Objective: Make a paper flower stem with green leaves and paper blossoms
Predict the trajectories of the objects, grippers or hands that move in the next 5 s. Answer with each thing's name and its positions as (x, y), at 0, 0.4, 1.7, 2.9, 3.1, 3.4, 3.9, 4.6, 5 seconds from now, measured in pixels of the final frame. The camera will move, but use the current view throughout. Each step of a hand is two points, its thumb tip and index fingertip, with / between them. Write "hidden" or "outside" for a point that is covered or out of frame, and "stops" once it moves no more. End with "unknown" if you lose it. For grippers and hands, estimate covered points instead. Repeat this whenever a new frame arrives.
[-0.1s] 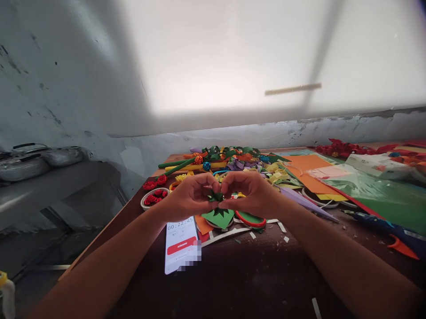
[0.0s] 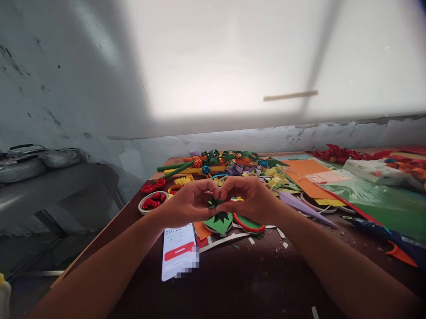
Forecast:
dark green spiky paper leaf piece: (218, 209) (216, 210) (218, 202) (219, 200) (218, 201) (219, 199) (220, 199) (219, 201) (220, 206)
left hand: (221, 212)/(217, 201) (223, 211)/(217, 200) (222, 204)/(220, 198) (227, 201)/(223, 191) (226, 201)/(222, 189) (224, 197)/(219, 187) (222, 194)/(219, 189) (222, 195)/(221, 194) (222, 205)/(219, 202)
right hand: (218, 213)/(225, 201) (219, 206)/(223, 200) (224, 197)/(219, 196) (225, 193)/(218, 194) (227, 193)/(218, 193) (222, 196)/(220, 190) (222, 196)/(223, 186) (219, 197)/(220, 192) (222, 203)/(221, 195)

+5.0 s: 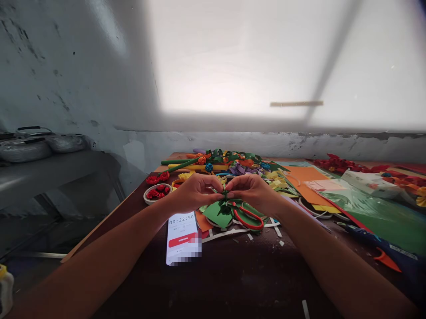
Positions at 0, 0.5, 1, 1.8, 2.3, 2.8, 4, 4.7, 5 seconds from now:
dark green spiky paper leaf piece: (225, 201) (225, 200) (224, 196) (224, 204) (222, 197) (223, 195) (227, 188) stops
left hand: (228, 200)/(223, 197) (229, 199)/(224, 195) (225, 191)/(222, 191) (226, 193)/(225, 193) (223, 182)/(219, 191) (221, 184)/(221, 192) (223, 190)/(227, 190) (220, 190)/(227, 195) (219, 191)/(227, 193)
right hand: (227, 198)/(226, 191) (225, 198)/(227, 193) (225, 193)/(227, 189) (227, 194)/(230, 195) (230, 192)/(223, 190) (230, 189)/(225, 190) (229, 190)/(225, 183) (229, 190)/(233, 183) (229, 190)/(233, 182)

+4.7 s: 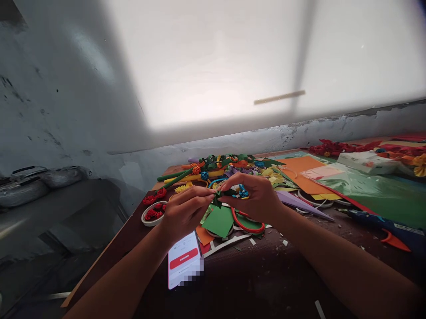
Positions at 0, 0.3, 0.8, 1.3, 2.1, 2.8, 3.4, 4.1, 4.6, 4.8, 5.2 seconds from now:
dark green spiky paper leaf piece: (218, 198) (219, 196) (216, 202) (218, 198) (219, 217) (220, 209) (219, 210) (218, 205) (214, 205) stops
left hand: (212, 202)/(218, 206) (211, 202)/(217, 204) (211, 208)/(218, 203) (217, 206)/(220, 198) (216, 216)/(217, 210) (217, 205)/(217, 205) (218, 202)/(216, 201) (216, 199)/(216, 200) (214, 190)/(213, 199) stops
right hand: (220, 200)/(223, 191) (220, 199)/(223, 191) (221, 203)/(224, 200) (223, 203)/(226, 202) (218, 217)/(222, 210) (217, 208)/(222, 203) (223, 202)/(219, 203) (223, 200)/(217, 200) (220, 200)/(213, 199) (219, 201)/(215, 202) (218, 199)/(216, 203)

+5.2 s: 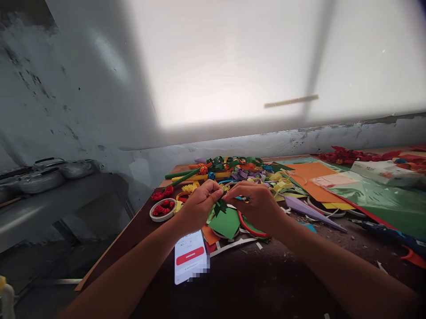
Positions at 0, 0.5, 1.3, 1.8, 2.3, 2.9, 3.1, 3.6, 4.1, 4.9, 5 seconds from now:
dark green spiky paper leaf piece: (220, 206) (221, 206) (220, 203) (221, 198) (225, 188) (228, 192) (226, 188) (230, 190) (232, 194) stops
left hand: (224, 190)/(221, 199) (223, 190)/(223, 201) (224, 188)/(223, 198) (218, 189)/(218, 196) (228, 196)/(219, 184) (228, 192)/(226, 190) (228, 194)/(221, 189) (226, 198)/(226, 189) (225, 201)/(230, 196) stops
right hand: (226, 199)/(224, 203) (228, 207)/(227, 207) (227, 204)/(223, 205) (228, 200)/(225, 185) (232, 189)/(230, 188) (233, 189)/(229, 191) (230, 191)/(227, 192) (230, 194)/(228, 187) (229, 199)/(228, 192) stops

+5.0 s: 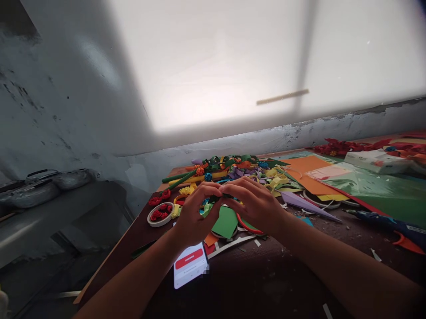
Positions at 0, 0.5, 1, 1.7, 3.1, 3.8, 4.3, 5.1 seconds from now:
dark green spiky paper leaf piece: (224, 196) (225, 196) (224, 196) (221, 206) (220, 221) (223, 224) (221, 210) (220, 218)
left hand: (221, 202)/(223, 196) (221, 202)/(221, 194) (221, 202)/(222, 195) (219, 207)/(224, 209) (221, 213)/(220, 215) (222, 219)/(218, 216) (221, 204)/(218, 204) (221, 206)/(219, 205)
right hand: (224, 201)/(218, 193) (225, 201)/(218, 192) (225, 201)/(218, 192) (221, 212)/(221, 205) (223, 217)/(227, 212) (225, 225)/(227, 213) (223, 203)/(224, 202) (222, 210)/(223, 213)

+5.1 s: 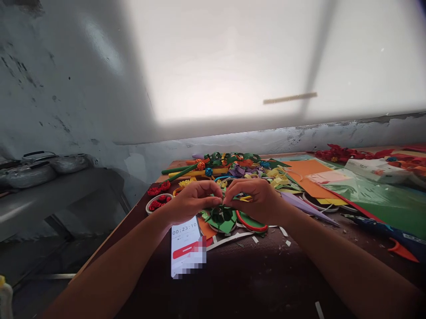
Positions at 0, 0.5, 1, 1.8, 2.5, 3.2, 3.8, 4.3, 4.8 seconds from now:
dark green spiky paper leaf piece: (222, 212) (216, 208) (216, 205) (217, 215) (217, 207) (224, 176) (223, 178) (222, 182) (221, 183)
left hand: (224, 200)/(221, 199) (220, 189)/(217, 199) (213, 191)/(214, 201) (215, 202)/(215, 205) (209, 204)/(216, 201) (221, 183)/(220, 175) (212, 179)/(217, 174) (215, 179)/(219, 176) (221, 189)/(215, 180)
right hand: (225, 204)/(225, 206) (224, 201)/(219, 203) (225, 208)/(222, 215) (219, 209)/(216, 205) (227, 203)/(219, 197) (234, 179)/(228, 171) (236, 180)/(227, 171) (230, 185)/(226, 175) (228, 193)/(229, 185)

